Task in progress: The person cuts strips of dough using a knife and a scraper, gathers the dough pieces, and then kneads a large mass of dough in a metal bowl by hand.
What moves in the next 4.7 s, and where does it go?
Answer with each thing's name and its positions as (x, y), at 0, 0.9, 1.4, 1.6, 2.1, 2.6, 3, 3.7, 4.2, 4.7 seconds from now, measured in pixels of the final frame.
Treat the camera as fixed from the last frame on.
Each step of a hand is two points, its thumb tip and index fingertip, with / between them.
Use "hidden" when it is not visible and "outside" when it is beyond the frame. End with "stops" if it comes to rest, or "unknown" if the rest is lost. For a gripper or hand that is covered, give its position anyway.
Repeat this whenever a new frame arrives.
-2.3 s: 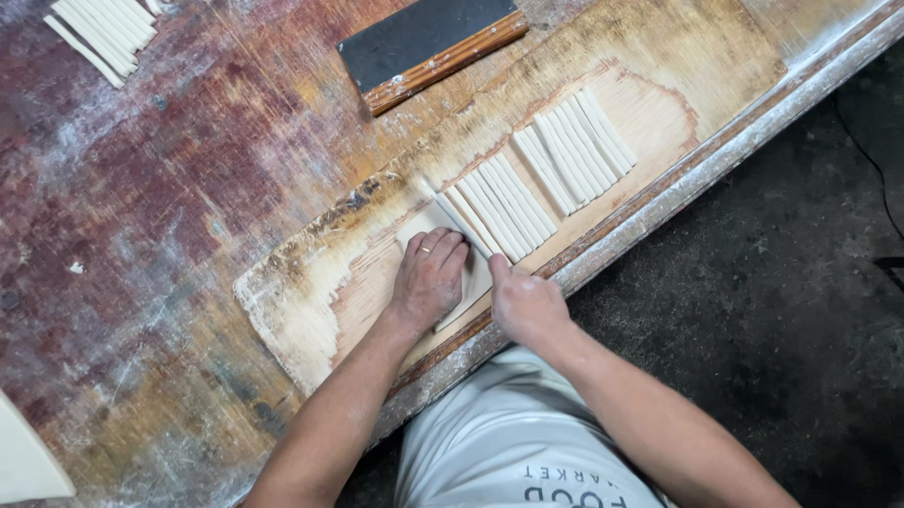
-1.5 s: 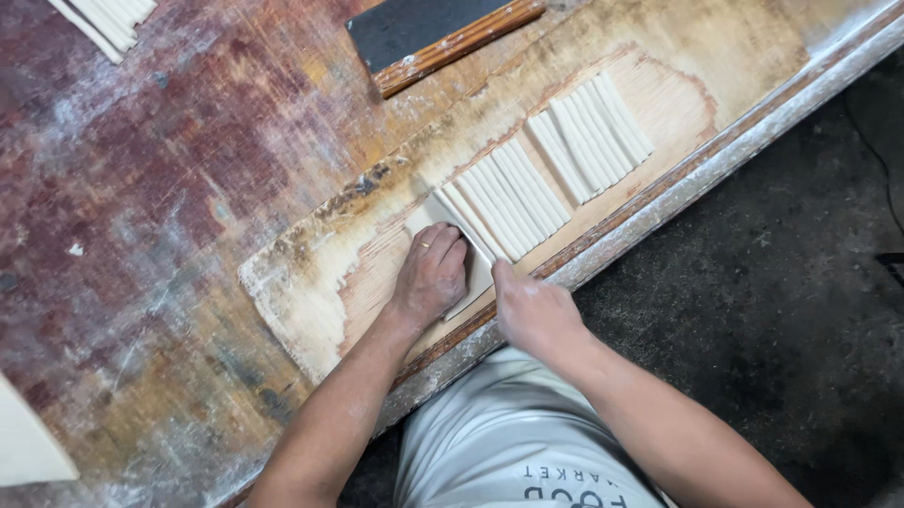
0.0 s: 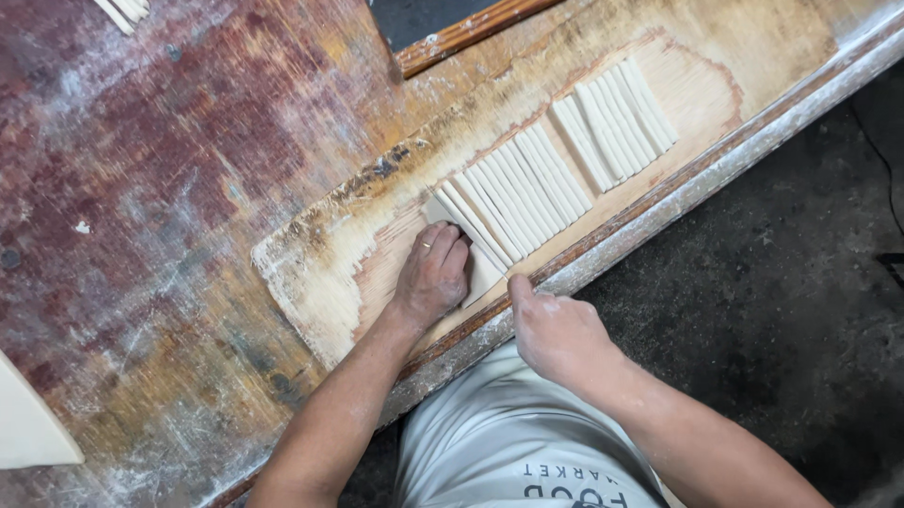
knife with yellow handle: (497, 267) (473, 242) (477, 258) (469, 246) (483, 276) (469, 245) (582, 153) (674, 44) stops
black dough scraper with wooden handle: (459, 17) (459, 17) (459, 17) (459, 17) (459, 17) (459, 17) (459, 17) (459, 17) (461, 9) (515, 7)
small flat piece of dough: (472, 274) (470, 277) (467, 280) (466, 278) (468, 286) (466, 282) (434, 226) (709, 67) hidden hidden
left hand: (460, 248)/(466, 243) (454, 259)/(462, 248) (453, 259)/(459, 251) (452, 258)/(456, 249) (455, 270)/(457, 265) (452, 265)/(459, 252) (427, 242)/(420, 234) (717, 69)/(713, 62) (483, 68)/(460, 30) (526, 34)/outside
right hand: (530, 315)/(526, 306) (503, 288)/(503, 275) (509, 312)/(505, 301) (497, 289)/(494, 280) (517, 324)/(513, 313) (494, 287)/(495, 280) (588, 191)/(595, 173) (714, 73)/(695, 61) outside (647, 96)/(622, 103)

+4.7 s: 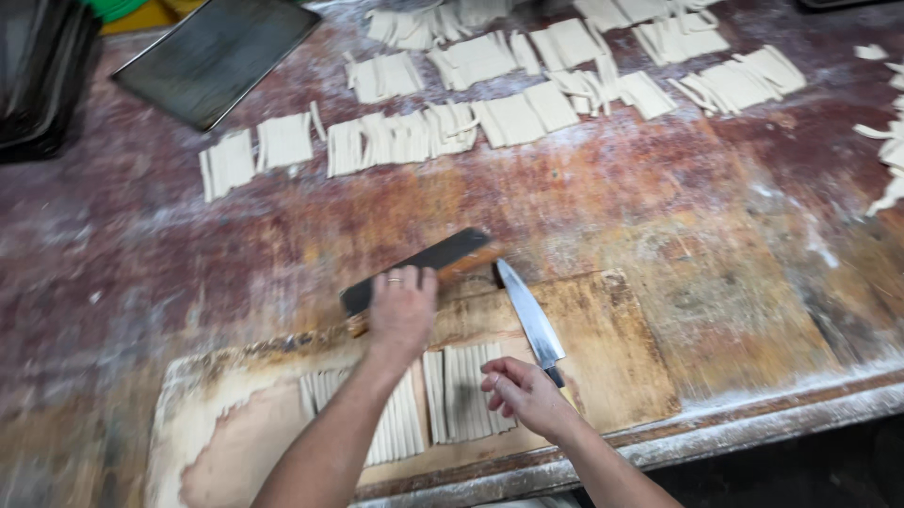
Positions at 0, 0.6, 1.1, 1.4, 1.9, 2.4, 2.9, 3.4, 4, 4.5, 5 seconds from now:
black dough scraper with wooden handle: (421, 278) (533, 419) (499, 491) (468, 428) (398, 363) (180, 260) (198, 293) (402, 427) (356, 416) (166, 334) (133, 305)
large bunch of dough strips: (445, 399) (445, 399) (445, 399) (445, 395) (392, 342) (218, 241) (151, 186) stops
small bunch of dough strips: (322, 395) (322, 395) (322, 395) (322, 395) (322, 395) (322, 395) (322, 395) (322, 395) (338, 392) (202, 316) (59, 214)
left hand: (424, 296)/(427, 268) (384, 412)/(380, 386) (303, 439)/(296, 423) (308, 444)/(299, 428) (272, 436)/(268, 419) (225, 412)/(240, 412) (224, 408)/(235, 408) (280, 411)/(284, 399) (299, 456)/(302, 428) (82, 409)/(73, 384) (78, 368)/(63, 346)
right hand: (494, 378)/(482, 374) (552, 433)/(560, 424) (515, 507)/(525, 503) (479, 437)/(493, 440) (415, 380)/(423, 373) (199, 267)/(199, 279) (214, 297)/(226, 302) (423, 454)/(434, 440) (373, 437)/(387, 429) (221, 343)/(232, 334) (162, 306)/(189, 306)

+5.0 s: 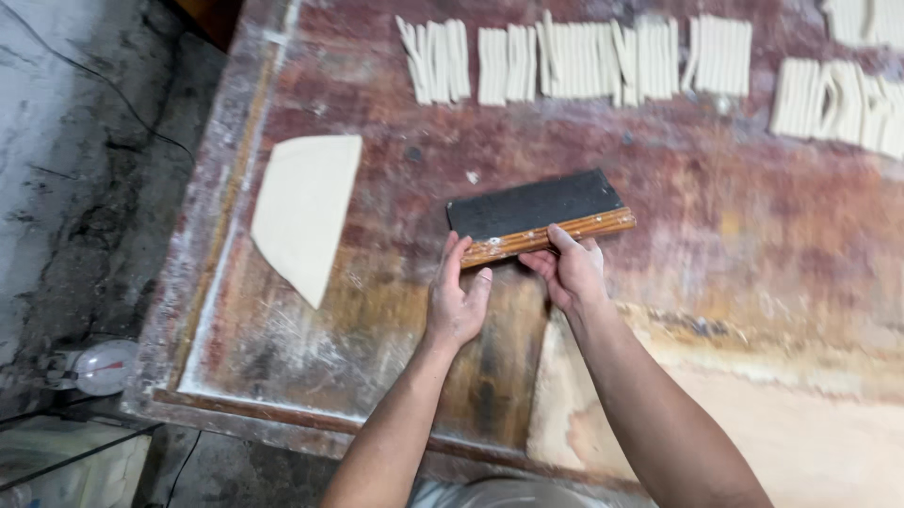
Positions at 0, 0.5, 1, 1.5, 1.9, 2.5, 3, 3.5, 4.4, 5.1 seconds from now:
knife with yellow handle: outside outside outside outside outside outside outside outside outside (876, 476)
black dough scraper with wooden handle: (538, 217) (629, 261) stops
large flat dough sheet: (307, 213) (307, 213) (307, 213) (315, 217) (308, 238) (703, 374) (791, 445) (801, 437) outside outside
left hand: (487, 272)/(468, 239) (593, 334)/(576, 293) (427, 306)/(409, 284) (283, 215)/(249, 197) (302, 228)/(289, 232) (648, 352)/(657, 336) (677, 402)/(678, 372) (651, 366)/(642, 348) (867, 466)/(868, 454) (870, 462)/(863, 453)
right hand: (553, 225)/(560, 230) (622, 316)/(611, 307) (445, 313)/(439, 305) (305, 175)/(299, 131) (327, 193)/(336, 173) (704, 355)/(698, 330) (790, 442)/(797, 421) (775, 420)/(787, 410) outside outside

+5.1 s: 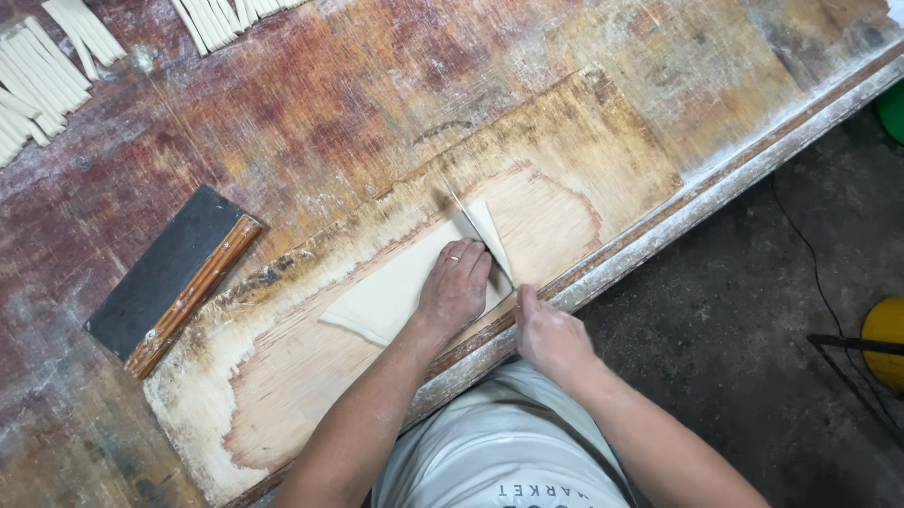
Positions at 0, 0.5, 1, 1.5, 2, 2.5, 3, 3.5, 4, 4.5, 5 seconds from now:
knife with yellow handle: (506, 271) (567, 227) (556, 199) (546, 206) (549, 214) (511, 297) (519, 270) (497, 278) (489, 280) (485, 286) (479, 284)
large flat dough sheet: (412, 288) (487, 323) (487, 323) (487, 323) (439, 313) (425, 297) (423, 297) (419, 294) (407, 299) (410, 309) (404, 314)
thin wedge of dough: (489, 234) (489, 234) (586, 159) (790, 2) hidden hidden hidden hidden hidden hidden hidden
left hand: (486, 268)/(487, 262) (473, 226)/(474, 219) (511, 233)/(499, 219) (449, 243)/(449, 238) (475, 273)/(477, 257) (476, 274)/(477, 265) (470, 273)/(479, 261) (466, 275)/(475, 267) (462, 279)/(467, 272) (458, 280)/(464, 274) (451, 286)/(459, 278)
right hand: (519, 314)/(522, 297) (577, 273)/(582, 250) (560, 252)/(569, 216) (784, 82)/(842, 47) (550, 259)/(556, 232) (537, 350)/(532, 335) (525, 303)/(526, 289) (514, 323)/(513, 311) (508, 332)/(508, 315) (505, 338)/(505, 323) (500, 336)/(497, 321)

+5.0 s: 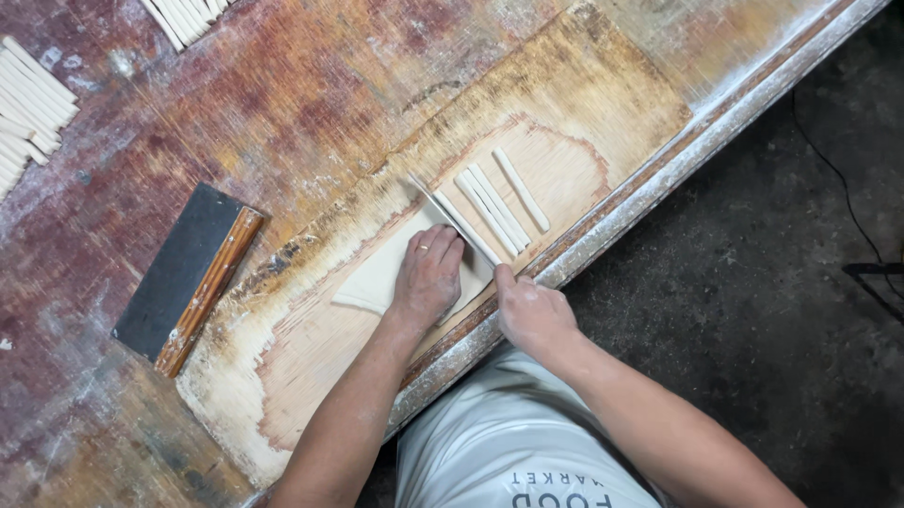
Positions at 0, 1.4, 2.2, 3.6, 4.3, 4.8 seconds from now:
knife with yellow handle: (482, 250) (469, 262) (479, 294) (464, 292) (452, 308) (445, 312)
large flat dough sheet: (394, 275) (383, 278) (385, 276) (386, 281) (380, 289) (378, 291)
left hand: (454, 255)/(462, 246) (443, 264)/(448, 260) (436, 273)/(440, 266) (422, 284)/(430, 276) (416, 290)/(423, 285) (411, 297)/(418, 289)
right hand: (510, 300)/(506, 285) (500, 314)/(496, 303) (520, 339)/(516, 334) (497, 340)/(492, 320) (492, 354)/(488, 342) (489, 359)/(487, 348)

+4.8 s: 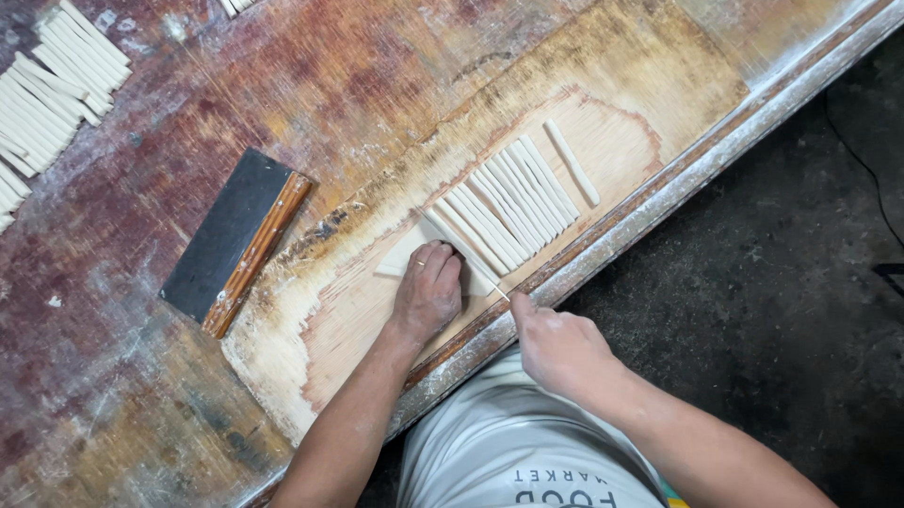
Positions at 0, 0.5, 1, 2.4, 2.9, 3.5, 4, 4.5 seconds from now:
knife with yellow handle: (490, 282) (486, 285) (493, 275) (478, 262) (561, 155) (663, 70) stops
large flat dough sheet: (420, 261) (419, 260) (428, 260) (422, 279) (380, 210) (611, 111) hidden hidden
left hand: (452, 268)/(459, 261) (449, 272)/(456, 265) (444, 278)/(456, 266) (460, 297)/(436, 273) (387, 203)/(376, 211) (630, 119)/(590, 91) (538, 148)/(526, 139) (301, 252)/(270, 231)
right hand: (532, 332)/(528, 322) (529, 337)/(524, 325) (516, 321)/(515, 310) (495, 302)/(498, 291) (574, 202)/(584, 192) (622, 145)/(617, 91) outside (429, 264)/(415, 251)

